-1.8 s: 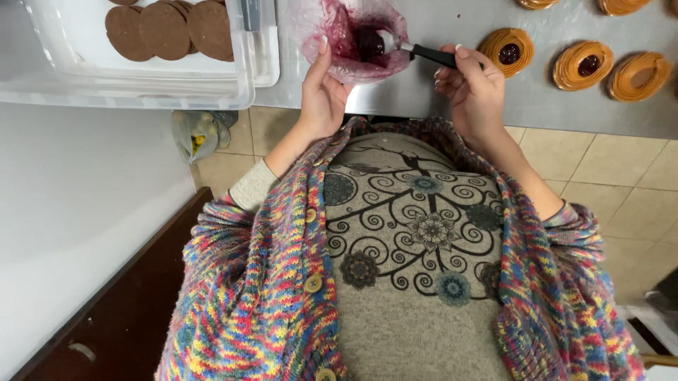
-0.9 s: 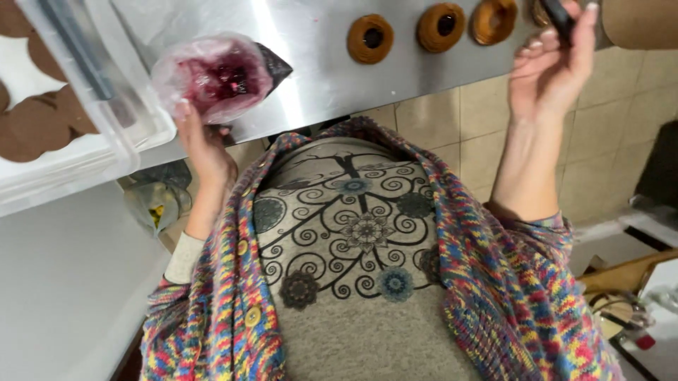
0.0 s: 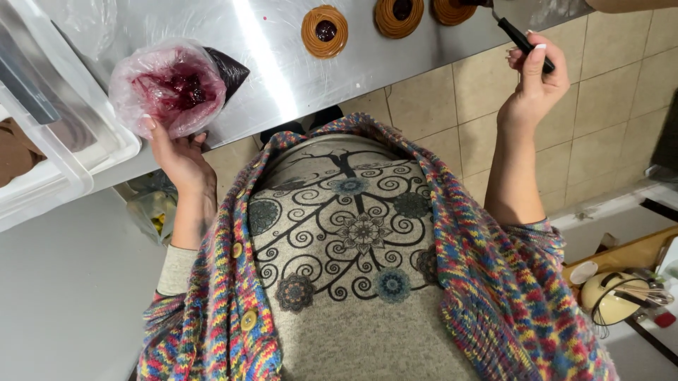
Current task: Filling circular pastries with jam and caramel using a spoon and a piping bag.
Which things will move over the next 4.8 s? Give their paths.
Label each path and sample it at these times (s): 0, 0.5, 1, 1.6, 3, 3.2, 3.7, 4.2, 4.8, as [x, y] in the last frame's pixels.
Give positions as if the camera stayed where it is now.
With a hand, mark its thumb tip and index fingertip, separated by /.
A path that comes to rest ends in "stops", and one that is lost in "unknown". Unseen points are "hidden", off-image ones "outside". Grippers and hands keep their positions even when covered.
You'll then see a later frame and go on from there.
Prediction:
black-handled metal spoon: [507, 29] [503, 30] [516, 29] [497, 16] [163, 101] stops
plastic bag of red jam: [176, 88] [173, 88] [169, 90] [173, 88] [82, 117] stops
left hand: [146, 122]/[159, 107] [147, 123]/[158, 108] [141, 127]/[152, 111] [154, 127]/[158, 108] [258, 136]/[270, 124] [306, 104]/[314, 93] [385, 30]/outside [363, 40]/[359, 2] [469, 62]/outside
right hand: [542, 48]/[532, 39] [536, 48]/[526, 39] [556, 46]/[540, 37] [567, 18]/[533, 11] [398, 102]/[396, 96] [480, 82]/[465, 91] outside unknown

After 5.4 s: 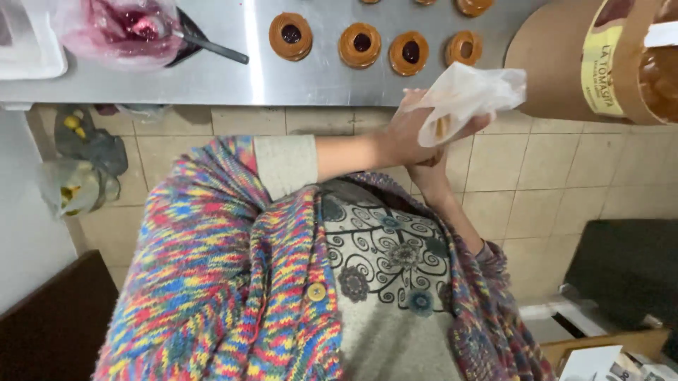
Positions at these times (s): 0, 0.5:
piping bag of caramel: [450, 114] [425, 113]
left hand: [479, 133]/[504, 118] [464, 118]/[472, 86]
right hand: [403, 142]/[420, 113] [452, 112]/[498, 95]

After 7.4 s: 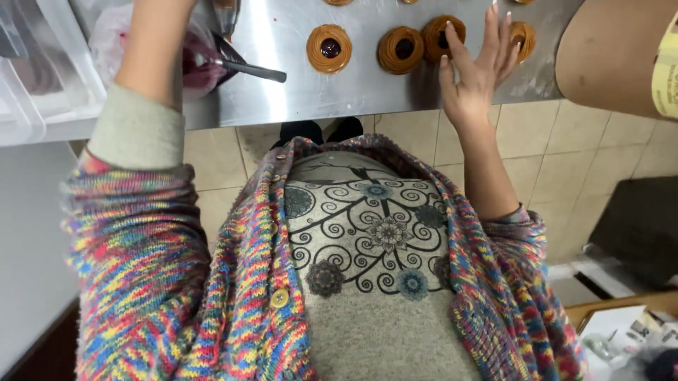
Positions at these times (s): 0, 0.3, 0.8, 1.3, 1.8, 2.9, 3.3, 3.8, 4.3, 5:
black-handled metal spoon: [235, 66] [235, 66] [235, 66] [265, 93] [273, 97] [292, 86] [290, 88] [322, 85] [565, 42] hidden
plastic bag of red jam: [193, 55] [193, 55] [193, 55] [223, 79] [235, 80] [226, 84] [227, 84] [223, 80] [197, 50] [197, 50]
right hand: [449, 62]/[448, 31] [455, 56]/[449, 26] [324, 92]/[311, 65] [315, 99]/[308, 80] [320, 98]/[316, 83] [348, 80]/[333, 75] [345, 83]/[329, 78] [381, 81]/[360, 74] [650, 53]/[610, 61] outside/[613, 5]

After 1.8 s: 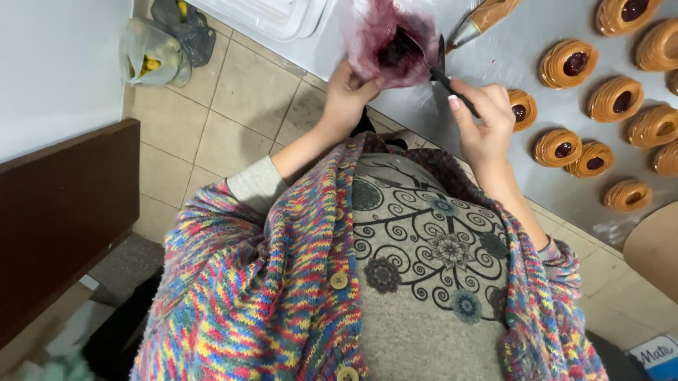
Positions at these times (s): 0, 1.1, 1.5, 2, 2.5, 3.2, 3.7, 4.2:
black-handled metal spoon: [440, 77] [441, 77] [438, 77] [478, 90] [677, 158] hidden hidden hidden
plastic bag of red jam: [390, 44] [387, 44] [386, 44] [393, 39] [402, 0] stops
left hand: [379, 81]/[370, 54] [375, 83]/[372, 55] [376, 84]/[374, 55] [346, 71]/[348, 50] [321, 50]/[327, 38] [304, 40]/[312, 26] [300, 46]/[307, 31] [299, 47]/[305, 32]
right hand: [451, 100]/[458, 86] [474, 98]/[460, 86] [470, 99]/[454, 87] [508, 113]/[490, 98] outside outside unknown

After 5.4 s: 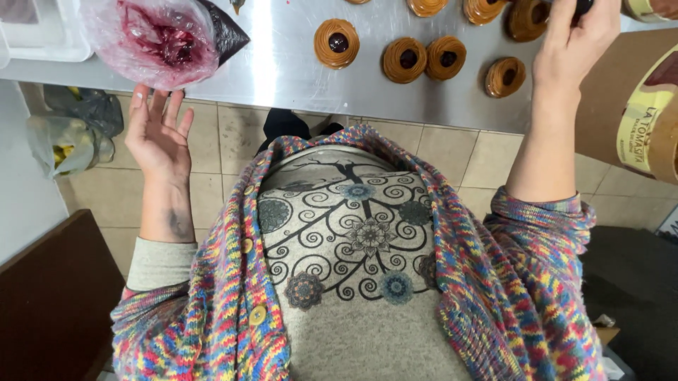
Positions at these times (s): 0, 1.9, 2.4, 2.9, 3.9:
black-handled metal spoon: [582, 8] hidden hidden hidden outside
plastic bag of red jam: [159, 40] [159, 40] [159, 40] [159, 40] [146, 20]
left hand: [137, 105]/[143, 81] [79, 147]/[78, 122] [60, 142]/[63, 116] [107, 125]/[112, 105] [148, 35]/[158, 33]

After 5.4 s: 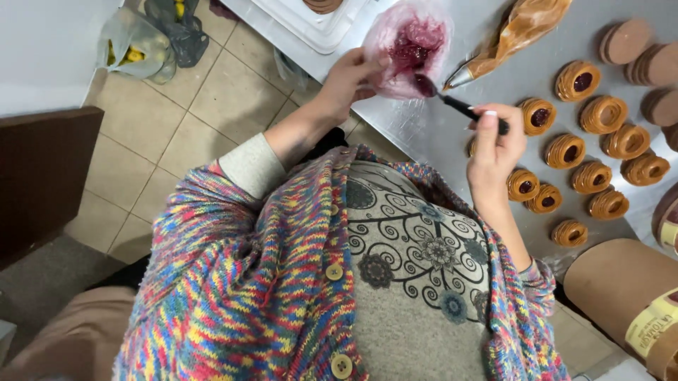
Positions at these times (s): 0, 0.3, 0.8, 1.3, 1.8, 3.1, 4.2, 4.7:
black-handled metal spoon: [453, 103] [455, 104] [467, 91] [442, 78] [449, 81] [447, 96] [599, 176] [617, 173]
plastic bag of red jam: [410, 51] [414, 55] [415, 50] [410, 53] [400, 57] [403, 59] [396, 49] [394, 39]
left hand: [383, 60]/[385, 56] [401, 77]/[400, 67] [394, 85]/[397, 74] [390, 94]/[398, 88] [377, 96]/[377, 73] [380, 91]/[386, 82] [354, 64]/[372, 64] [347, 54]/[367, 53]
right hand: [485, 114]/[478, 114] [495, 115]/[490, 116] [516, 108]/[507, 108] [452, 101]/[453, 95] [482, 95]/[476, 90] [498, 111]/[482, 109] [627, 207]/[612, 195] [649, 212]/[634, 195]

